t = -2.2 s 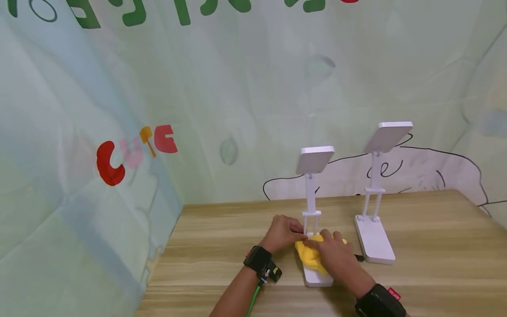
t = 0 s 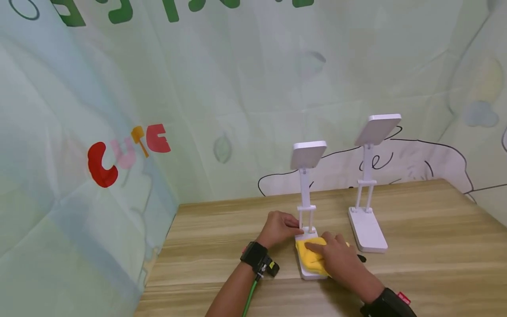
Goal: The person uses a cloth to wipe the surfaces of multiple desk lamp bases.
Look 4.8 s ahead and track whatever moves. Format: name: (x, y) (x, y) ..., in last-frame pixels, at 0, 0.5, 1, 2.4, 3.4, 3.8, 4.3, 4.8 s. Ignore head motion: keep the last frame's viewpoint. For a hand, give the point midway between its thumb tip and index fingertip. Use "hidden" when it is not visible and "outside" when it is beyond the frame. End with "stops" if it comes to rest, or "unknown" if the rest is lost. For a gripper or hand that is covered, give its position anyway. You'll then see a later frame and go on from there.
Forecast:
yellow cloth with black trim: (312, 255) (321, 278) (319, 273) (298, 242) (304, 252) (310, 273) (298, 243) (294, 235)
left hand: (308, 228) (308, 229) (304, 224) (292, 236) (306, 264) (309, 285) (297, 247) (293, 239)
right hand: (319, 248) (325, 269) (331, 256) (318, 219) (314, 227) stops

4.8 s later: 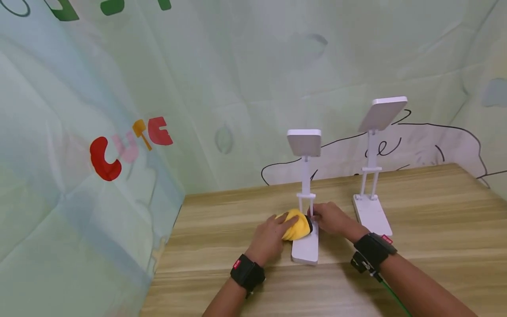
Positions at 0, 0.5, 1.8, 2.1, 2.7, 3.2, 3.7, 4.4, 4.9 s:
yellow cloth with black trim: (296, 225) (305, 249) (304, 232) (312, 248) (316, 272) (314, 244) (312, 236) (317, 261) (316, 268)
left hand: (295, 229) (302, 256) (303, 233) (314, 248) (325, 273) (313, 244) (313, 236) (317, 264) (318, 271)

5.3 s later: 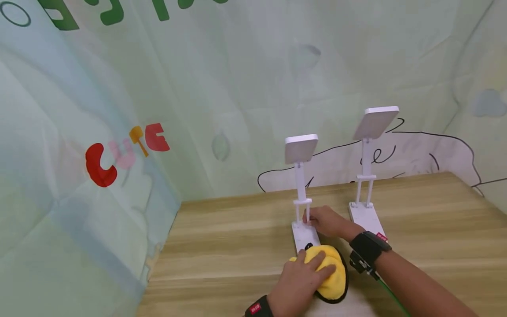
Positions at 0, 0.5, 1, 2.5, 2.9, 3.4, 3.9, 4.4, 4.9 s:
yellow cloth with black trim: (327, 273) (340, 279) (310, 280) (338, 281) (314, 278) (287, 272) (295, 254) (293, 239) (295, 254)
white folding desk lamp: (302, 201) (302, 201) (300, 200) (301, 200) (301, 201) (301, 200) (301, 201) (302, 200) (314, 187)
left hand: (333, 275) (348, 281) (316, 286) (347, 290) (320, 280) (291, 273) (296, 250) (293, 236) (293, 254)
right hand: (311, 222) (311, 222) (311, 222) (310, 223) (310, 223) (310, 223) (311, 223) (312, 222) (322, 209)

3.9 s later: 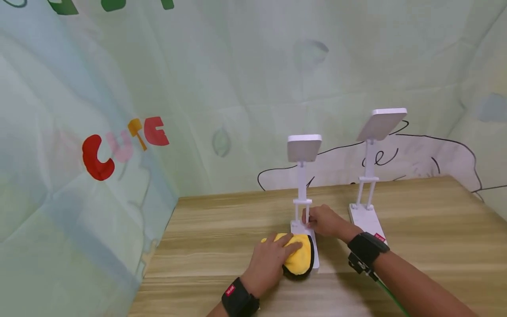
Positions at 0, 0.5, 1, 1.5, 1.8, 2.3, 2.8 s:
yellow cloth with black trim: (295, 254) (293, 239) (295, 255) (303, 259) (307, 258) (319, 251) (306, 271)
white folding desk lamp: (303, 201) (303, 200) (316, 187) (334, 179) stops
left hand: (295, 250) (293, 236) (292, 254) (301, 257) (306, 256) (318, 252) (317, 282)
right hand: (311, 223) (313, 222) (322, 209) (337, 200) (341, 205) (337, 227) (320, 270)

